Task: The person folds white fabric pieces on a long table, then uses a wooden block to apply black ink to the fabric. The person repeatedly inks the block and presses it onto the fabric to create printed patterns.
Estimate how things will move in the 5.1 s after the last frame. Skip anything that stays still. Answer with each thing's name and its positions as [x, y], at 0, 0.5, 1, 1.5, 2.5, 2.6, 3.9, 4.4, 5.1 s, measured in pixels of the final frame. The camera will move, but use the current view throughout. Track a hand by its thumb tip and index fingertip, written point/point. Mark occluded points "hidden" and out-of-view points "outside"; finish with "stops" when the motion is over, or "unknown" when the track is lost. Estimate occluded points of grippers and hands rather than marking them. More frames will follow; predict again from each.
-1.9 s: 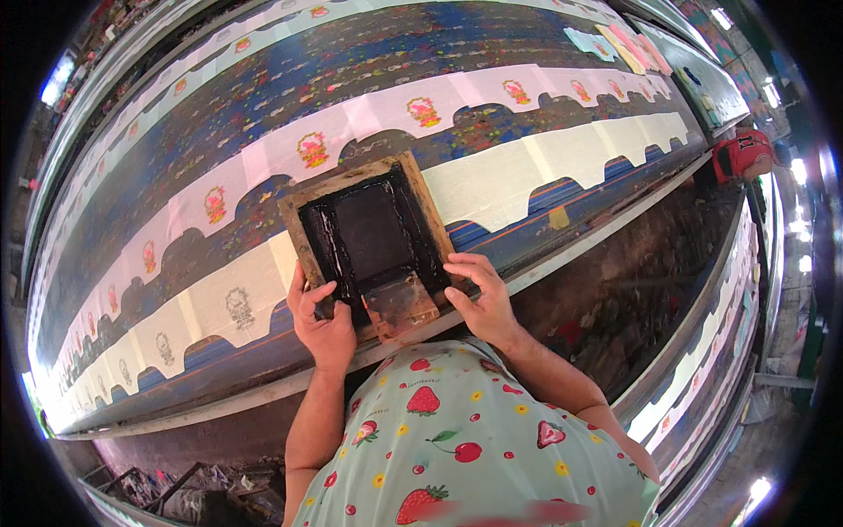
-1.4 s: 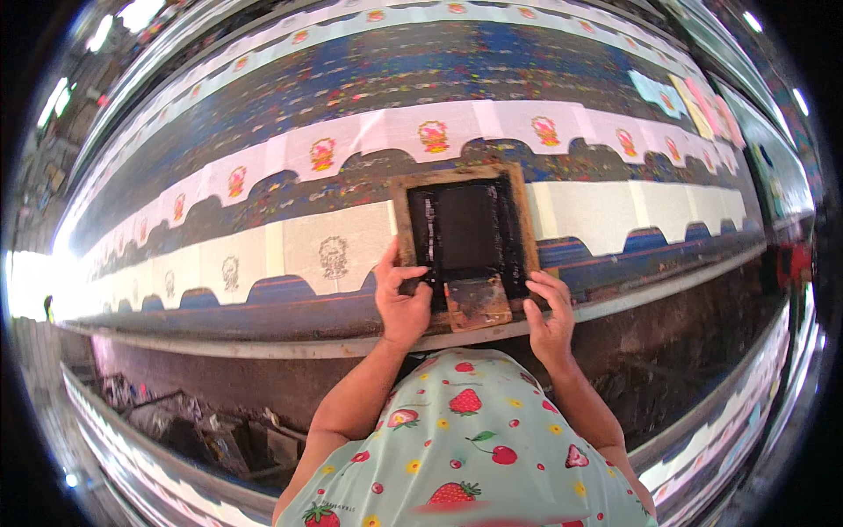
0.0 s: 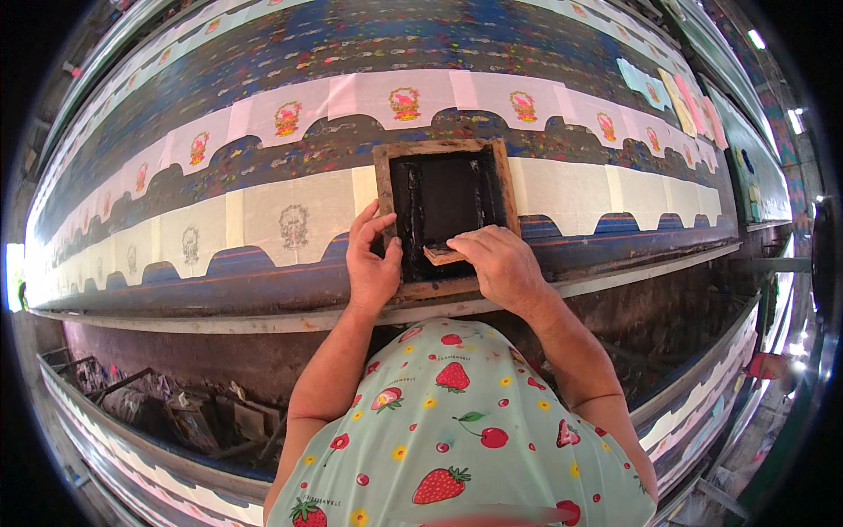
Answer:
wooden screen-printing frame with black ink: [447, 215] [447, 214] [447, 214] [441, 213] [510, 206] [518, 206] [567, 207] [564, 205] [572, 200]
small wooden squeegee block: [452, 253] [457, 253] [454, 198] [449, 222] [520, 271] [527, 270] [583, 199] [576, 225] [579, 259]
left hand: [394, 243]/[392, 216] [396, 243]/[395, 220] [395, 241]/[393, 216] [393, 244]/[391, 222] [459, 254]/[469, 234] [473, 251]/[482, 232] [524, 232]/[528, 212] [524, 232]/[529, 211] [529, 240]/[541, 216]
right hand: [475, 258]/[455, 242] [481, 255]/[463, 241] [472, 203]/[456, 191] [467, 233]/[446, 219] [556, 275]/[560, 259] [567, 274]/[571, 259] [594, 202]/[574, 200] [587, 235]/[572, 220] [609, 256]/[612, 240]

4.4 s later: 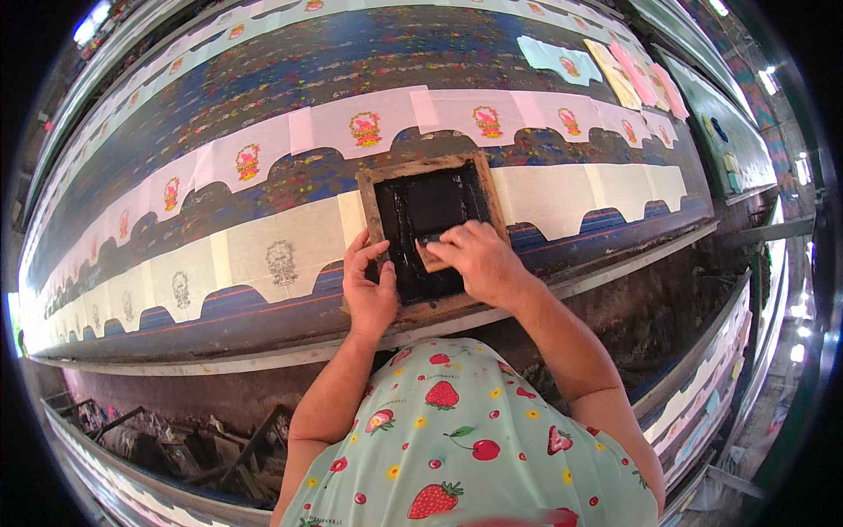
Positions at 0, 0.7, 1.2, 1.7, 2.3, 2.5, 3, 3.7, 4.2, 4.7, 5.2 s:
wooden screen-printing frame with black ink: [433, 229] [435, 223] [534, 204] [548, 209] [547, 207] [546, 209] [546, 213] [544, 208] [578, 197] [622, 197] [615, 199]
small wooden squeegee block: [443, 252] [454, 290] [546, 267] [567, 263] [572, 252] [566, 219] [552, 173] [564, 263] [589, 257] [631, 243] [633, 240]
left hand: [387, 267]/[385, 245] [391, 276]/[393, 250] [493, 252]/[501, 233] [514, 250]/[521, 232] [513, 250]/[518, 231] [512, 248]/[516, 230] [507, 242]/[507, 220] [508, 248]/[511, 222] [544, 241]/[553, 220] [594, 232]/[602, 214] [594, 230]/[600, 213]
right hand: [460, 262]/[434, 247] [500, 281]/[503, 261] [581, 261]/[581, 250] [575, 285]/[574, 268] [585, 255]/[572, 247] [579, 219]/[566, 214] [561, 178]/[548, 168] [572, 282]/[567, 263] [616, 253]/[617, 237] [650, 244]/[652, 231] [640, 251]/[635, 239]

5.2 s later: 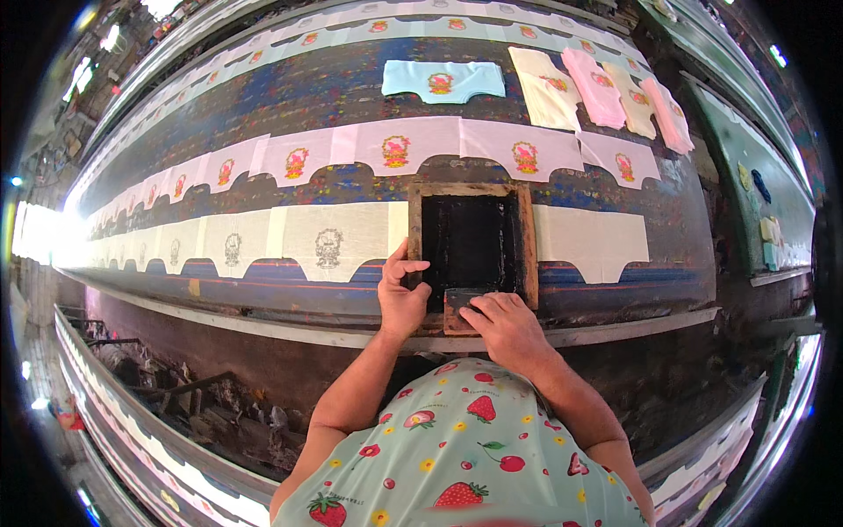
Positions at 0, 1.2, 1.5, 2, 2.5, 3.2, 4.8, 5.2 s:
wooden screen-printing frame with black ink: [472, 250] [477, 250] [473, 251] [540, 246] [594, 253] [589, 253] [604, 252] [653, 246]
small wooden squeegee block: [470, 311] [478, 309] [474, 312] [543, 312] [597, 308] [607, 287] [601, 306] [640, 294]
left hand: [425, 286]/[427, 266] [433, 287]/[438, 270] [426, 286]/[431, 268] [488, 285]/[498, 270] [551, 287]/[561, 272] [552, 288]/[560, 273] [547, 283]/[557, 260] [619, 274]/[629, 249]
right hand: [484, 329]/[468, 310] [493, 325]/[473, 307] [505, 322]/[508, 300] [577, 319]/[584, 302] [614, 326]/[618, 311] [620, 289]/[606, 282] [628, 343]/[635, 327] [694, 357]/[700, 351]

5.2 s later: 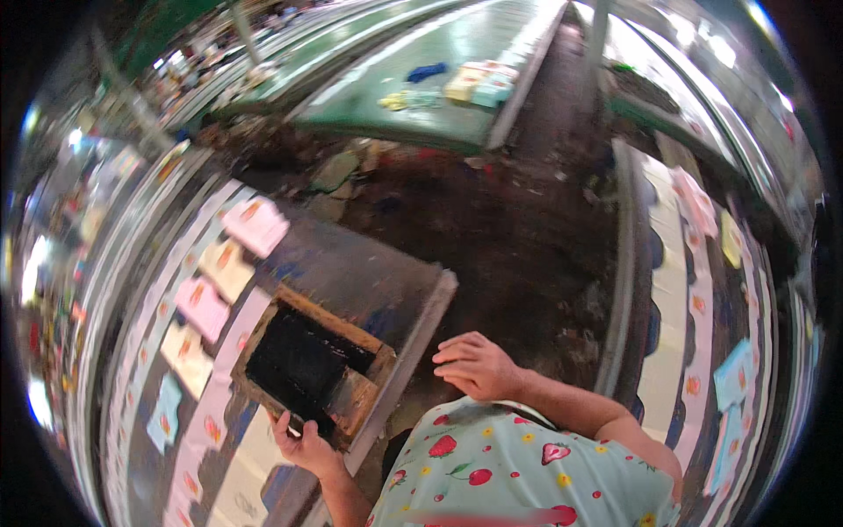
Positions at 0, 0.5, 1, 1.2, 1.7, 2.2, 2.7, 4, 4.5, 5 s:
wooden screen-printing frame with black ink: [311, 366] [381, 264] [405, 202] [417, 191] [525, 132] [643, 152] [670, 169] [651, 189] stops
small wooden squeegee block: [352, 401] [396, 302] [419, 234] [432, 221] [525, 159] [621, 156] [644, 160] [626, 178] [634, 168] [640, 173]
left hand: [309, 426]/[285, 412] [356, 311]/[336, 293] [386, 233]/[372, 223] [398, 216]/[384, 203] [498, 140]/[491, 125] [611, 138]/[619, 128] [648, 152]/[658, 150] [633, 169]/[640, 167] [631, 171]/[639, 171] [637, 173]/[644, 174]
right hand: [449, 376]/[439, 372] [542, 272]/[549, 269] [533, 204]/[535, 199] [543, 201]/[549, 194] [597, 152]/[598, 143] [652, 184]/[654, 190] [665, 183]/[672, 195] [636, 204]/[647, 216] [622, 169]/[633, 165] [641, 177]/[644, 175]

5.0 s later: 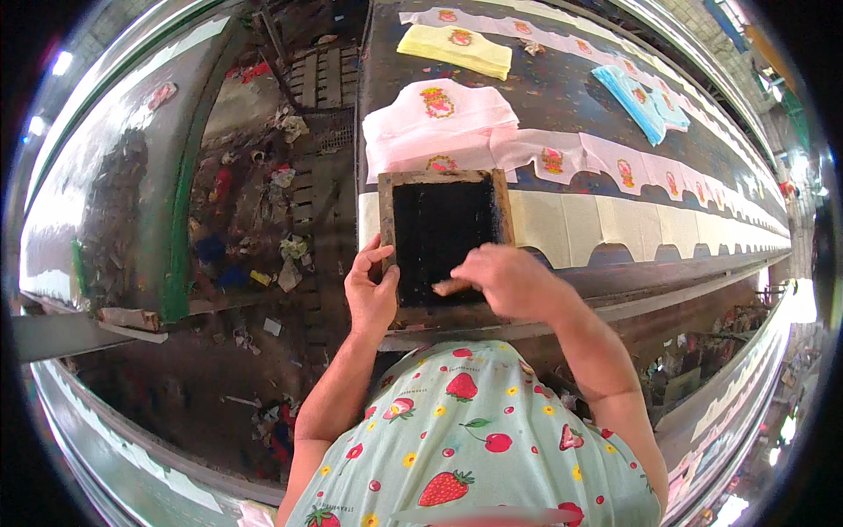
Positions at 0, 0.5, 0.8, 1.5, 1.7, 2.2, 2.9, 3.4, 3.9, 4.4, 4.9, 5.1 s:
wooden screen-printing frame with black ink: [445, 244] [443, 244] [444, 242] [471, 233] [518, 229] [559, 234] [554, 238] [555, 240] [554, 241] [552, 236] [566, 233] [595, 231]
small wooden squeegee block: [457, 283] [448, 211] [448, 282] [480, 305] [529, 298] [572, 294] [574, 293] [578, 288] [576, 203] [571, 289] [579, 291] [608, 291]
left hand: [393, 268]/[391, 251] [390, 267]/[386, 245] [393, 268]/[386, 243] [410, 276]/[416, 256] [461, 272]/[468, 253] [509, 273]/[516, 258] [514, 274]/[520, 260] [514, 273]/[519, 256] [513, 267]/[517, 254] [510, 266]/[511, 245] [514, 270]/[523, 248] [552, 269]/[561, 252]
right hand: [481, 285]/[459, 275] [467, 217]/[445, 206] [465, 295]/[442, 279] [521, 310]/[526, 288] [560, 305]/[566, 284] [599, 304]/[603, 286] [578, 326]/[578, 308] [582, 298]/[571, 285] [579, 209]/[561, 202] [569, 305]/[558, 289] [602, 302]/[605, 280] [624, 299]/[628, 282]

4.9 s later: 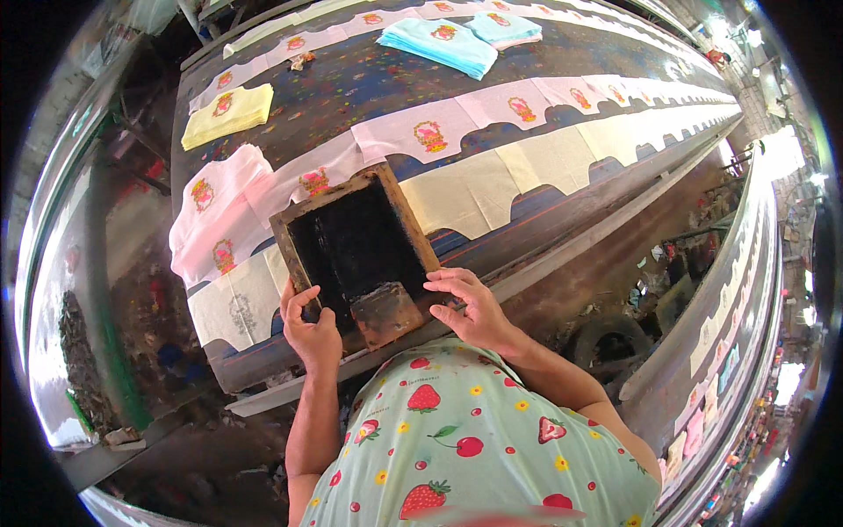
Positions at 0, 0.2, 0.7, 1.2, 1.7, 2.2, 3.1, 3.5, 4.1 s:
wooden screen-printing frame with black ink: [356, 253] [392, 233] [466, 204] [465, 209] [466, 211] [469, 210] [470, 209] [475, 201] [553, 167]
small wooden squeegee block: [386, 314] [428, 298] [503, 258] [507, 256] [503, 254] [498, 222] [503, 256] [506, 256] [582, 215]
left hand: [324, 312]/[317, 290] [360, 296]/[355, 277] [433, 263]/[432, 245] [437, 265]/[435, 249] [438, 264]/[437, 248] [439, 257]/[432, 237] [442, 255]/[431, 229] [438, 260]/[435, 234] [527, 216]/[531, 197]
right hand: [434, 309]/[428, 284] [471, 291]/[468, 270] [542, 258]/[539, 240] [542, 264]/[544, 253] [525, 275]/[510, 261] [513, 218]/[496, 218] [518, 264]/[495, 256] [540, 248]/[538, 227] [606, 213]/[605, 198]

